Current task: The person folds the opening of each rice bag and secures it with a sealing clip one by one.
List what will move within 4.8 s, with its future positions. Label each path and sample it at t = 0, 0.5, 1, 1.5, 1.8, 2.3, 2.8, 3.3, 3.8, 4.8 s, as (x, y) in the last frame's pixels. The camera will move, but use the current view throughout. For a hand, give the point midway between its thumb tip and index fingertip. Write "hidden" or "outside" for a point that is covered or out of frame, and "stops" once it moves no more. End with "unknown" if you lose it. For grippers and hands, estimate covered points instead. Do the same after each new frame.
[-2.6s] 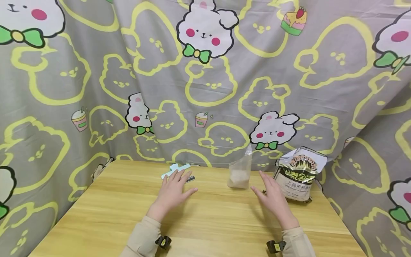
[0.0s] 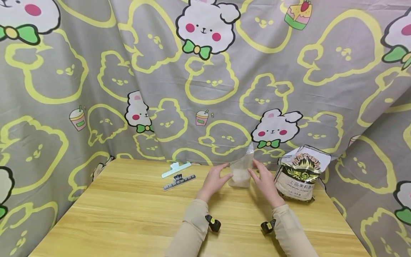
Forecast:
small clear bag of rice: (241, 173) (241, 173) (241, 174) (240, 175) (240, 176) (237, 178) (233, 181) (228, 184) (222, 186) (207, 191)
left hand: (232, 170) (233, 170) (233, 170) (232, 173) (232, 174) (228, 175) (223, 177) (218, 179) (212, 182) (196, 186)
right hand: (252, 165) (253, 166) (252, 168) (252, 171) (252, 172) (248, 174) (244, 176) (238, 178) (231, 180) (215, 184)

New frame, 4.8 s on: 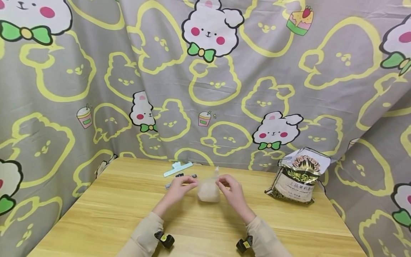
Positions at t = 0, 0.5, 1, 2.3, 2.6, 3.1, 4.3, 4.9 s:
small clear bag of rice: (209, 189) (200, 191) (194, 192) stops
left hand: (198, 185) (188, 187) (182, 185) (181, 182) stops
right hand: (217, 183) (208, 184) (200, 183) (202, 166) (199, 168) (198, 169) (201, 171) (201, 174)

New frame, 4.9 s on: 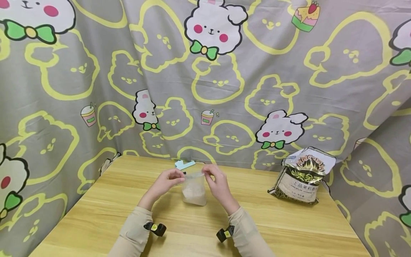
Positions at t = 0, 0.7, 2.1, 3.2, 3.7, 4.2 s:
left hand: (185, 180) (185, 179) (193, 175) (198, 177) (196, 178) (190, 179)

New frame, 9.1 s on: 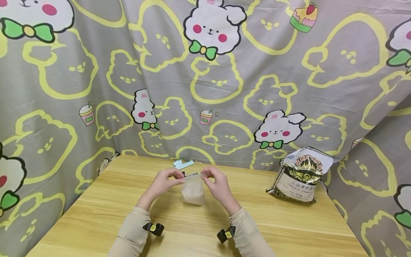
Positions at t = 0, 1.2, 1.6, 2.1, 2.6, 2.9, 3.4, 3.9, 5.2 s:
left hand: (184, 181) (176, 174) (179, 173) (176, 172) (178, 174) (178, 178) (177, 179) (177, 179) (178, 174)

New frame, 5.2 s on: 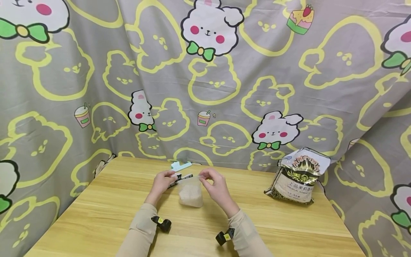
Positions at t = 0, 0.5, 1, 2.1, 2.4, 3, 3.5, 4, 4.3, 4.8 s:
black patterned sealing clip: (178, 180) (175, 178) (171, 176) (171, 174) (170, 174) (167, 180) (167, 183) (167, 183) stops
left hand: (176, 176) (171, 174) (166, 172) (167, 170) (164, 172) (162, 177) (162, 180) stops

